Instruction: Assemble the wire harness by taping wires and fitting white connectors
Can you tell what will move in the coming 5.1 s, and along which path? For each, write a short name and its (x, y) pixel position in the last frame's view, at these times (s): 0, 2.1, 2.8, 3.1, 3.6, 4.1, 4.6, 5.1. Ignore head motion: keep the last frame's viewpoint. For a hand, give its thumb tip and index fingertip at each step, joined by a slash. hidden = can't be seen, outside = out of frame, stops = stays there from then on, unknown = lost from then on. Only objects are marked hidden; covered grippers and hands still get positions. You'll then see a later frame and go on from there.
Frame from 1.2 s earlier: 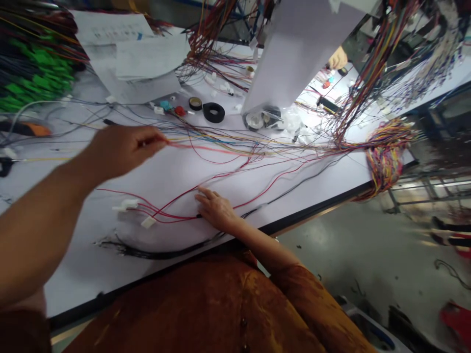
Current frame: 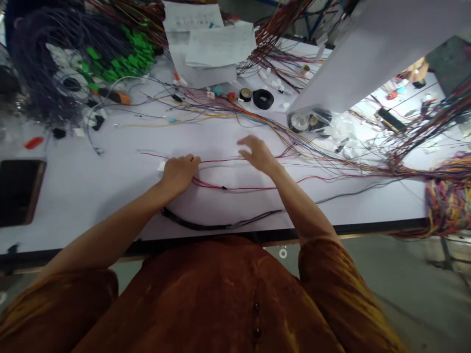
black wire bundle: (210, 227) (210, 227) (208, 176) (214, 166) (206, 195) (214, 175) (223, 164) (214, 136)
branched red wire with two white connectors: (223, 187) (223, 179) (224, 145) (228, 144) (231, 157) (231, 157) (226, 163) (216, 137)
dark red wires with one white connector: hidden hidden hidden hidden (266, 155) (234, 146) (239, 150) (240, 223)
left hand: (190, 166)/(197, 165) (248, 129)/(245, 112) (226, 174)/(226, 151) (223, 167)/(224, 152) (210, 195)/(206, 194) (210, 176)/(214, 165) (212, 166)/(216, 163) (212, 137)/(215, 132)

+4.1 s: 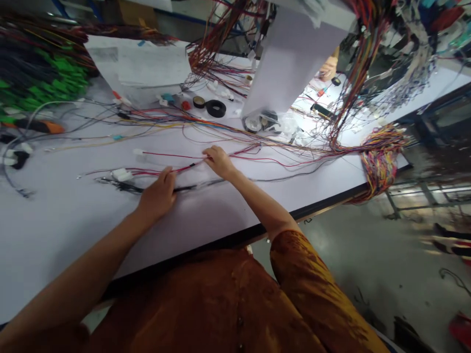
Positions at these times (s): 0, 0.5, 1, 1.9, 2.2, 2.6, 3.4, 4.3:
black wire bundle: (179, 189) (184, 177) (172, 152) (165, 178) (165, 178) (184, 177) (181, 194) (181, 187)
branched red wire with two white connectors: (191, 166) (187, 174) (174, 151) (183, 160) stops
dark red wires with one white connector: (195, 157) (197, 159) (208, 228) (197, 222) (205, 221) stops
left hand: (176, 191)/(179, 179) (171, 180)/(176, 176) (169, 152)/(172, 147) (136, 241)/(135, 246) (149, 224)/(151, 216) (192, 177)/(196, 175) (195, 192)/(197, 194) (132, 202)/(136, 200)
right hand: (207, 158)/(203, 155) (207, 193)/(202, 180) (210, 236)/(211, 243) (243, 200)/(249, 208) (244, 170)/(241, 168) (234, 167)/(234, 170) (239, 176)/(240, 171) (245, 169)/(249, 173)

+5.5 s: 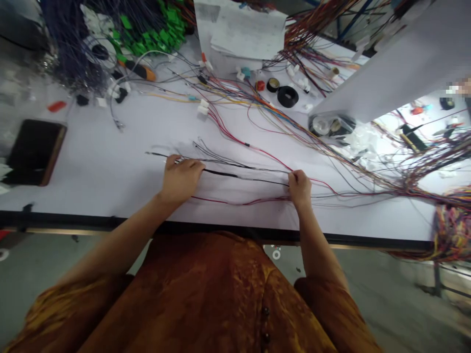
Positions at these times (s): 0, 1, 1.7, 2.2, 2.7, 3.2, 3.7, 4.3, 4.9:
black wire bundle: (232, 175) (221, 182) (214, 177) (234, 161) (232, 166) (233, 172) (228, 164) (241, 164) (232, 161)
dark red wires with one white connector: (241, 204) (241, 204) (241, 204) (241, 204) (241, 204) (241, 204) (241, 204) (241, 204) (231, 201)
right hand: (291, 175)/(289, 176) (229, 180)/(232, 189) (231, 182)/(231, 187) (243, 163)/(243, 169) (242, 170)/(238, 172) (242, 171)/(240, 170) (236, 169)/(239, 178) (251, 156)/(254, 163) (170, 184)/(172, 183)

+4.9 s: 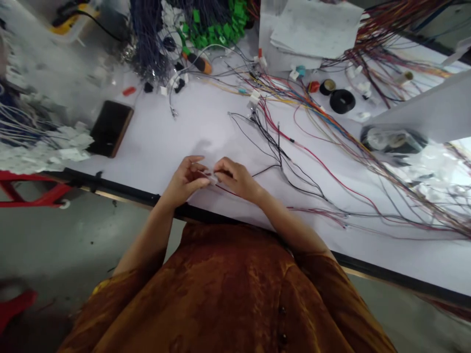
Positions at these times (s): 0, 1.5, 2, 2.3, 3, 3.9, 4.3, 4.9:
black wire bundle: (278, 165) (276, 159) (278, 166) (275, 166) (275, 185) (267, 183) stops
branched red wire with two white connectors: (291, 140) (291, 140) (291, 140) (291, 140) (291, 140) (293, 142) (298, 159) (294, 173)
dark red wires with one white connector: (261, 203) (262, 203) (264, 211) (256, 190) (254, 188) (254, 194) stops
left hand: (212, 181)/(209, 168) (209, 180)/(208, 178) (215, 188)/(209, 183) (208, 176)/(202, 173) (200, 171)/(195, 167) (223, 187)/(224, 184) (258, 138)/(258, 143) (204, 110)/(214, 135)
right hand: (215, 177)/(216, 176) (217, 185)/(224, 188) (219, 188)/(220, 190) (262, 198)/(258, 189) (291, 198)/(294, 203) (296, 146)/(293, 145) (303, 163)/(293, 164) (289, 179)/(284, 182)

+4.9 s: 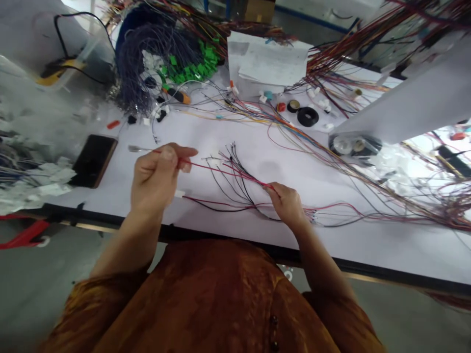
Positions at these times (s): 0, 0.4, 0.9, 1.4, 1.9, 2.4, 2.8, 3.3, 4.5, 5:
branched red wire with two white connectors: (265, 185) (275, 185) (266, 175) (258, 176) (255, 174) (259, 171) (256, 175) (265, 190) stops
dark red wires with one white connector: (235, 206) (235, 206) (235, 206) (227, 206) (225, 208) (227, 209) (227, 213) (222, 202) (230, 202) (230, 202)
branched yellow wire: (269, 121) (269, 121) (269, 121) (269, 121) (269, 121) (269, 121) (269, 121) (269, 121) (283, 128) (297, 106)
left hand: (170, 144)/(184, 162) (184, 164)/(194, 171) (200, 187)/(201, 192) (183, 194)/(182, 189) (175, 188)/(178, 181) (177, 190)/(177, 185) (183, 196)/(183, 191) (184, 196)/(179, 193) (185, 198)/(187, 193) (183, 197)/(183, 194)
right hand: (267, 190)/(263, 193) (283, 182)/(271, 185) (244, 175)/(245, 161) (191, 188)/(193, 191) (190, 189)/(195, 195) (192, 188)/(196, 195) (191, 194)/(193, 199) (216, 205)/(215, 199) (317, 136)/(315, 131) (314, 96)/(304, 102)

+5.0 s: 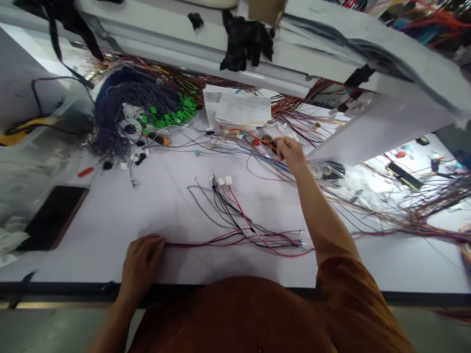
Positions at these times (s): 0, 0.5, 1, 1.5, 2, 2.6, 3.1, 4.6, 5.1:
dark red wires with one white connector: (213, 244) (213, 244) (213, 244) (213, 244) (213, 244) (213, 244) (205, 243) (216, 252) (205, 237)
branched yellow wire: (269, 143) (255, 131) (283, 149) (221, 238) (201, 220) (220, 207) (221, 210) (224, 211) (235, 209)
left hand: (162, 244)/(162, 240) (161, 245)/(163, 241) (162, 242)/(164, 237) (194, 195)/(200, 193) (61, 235)/(99, 226) (169, 254)/(171, 252) (157, 250)/(154, 234) (153, 252)/(159, 241) (152, 240)/(157, 233)
right hand: (281, 137)/(274, 140) (255, 127)/(254, 137) (290, 153)/(285, 153) (234, 263)/(228, 268) (247, 240)/(254, 243) (241, 206)/(248, 192) (170, 233)/(175, 237) (165, 247)/(171, 252) (205, 239)/(200, 236)

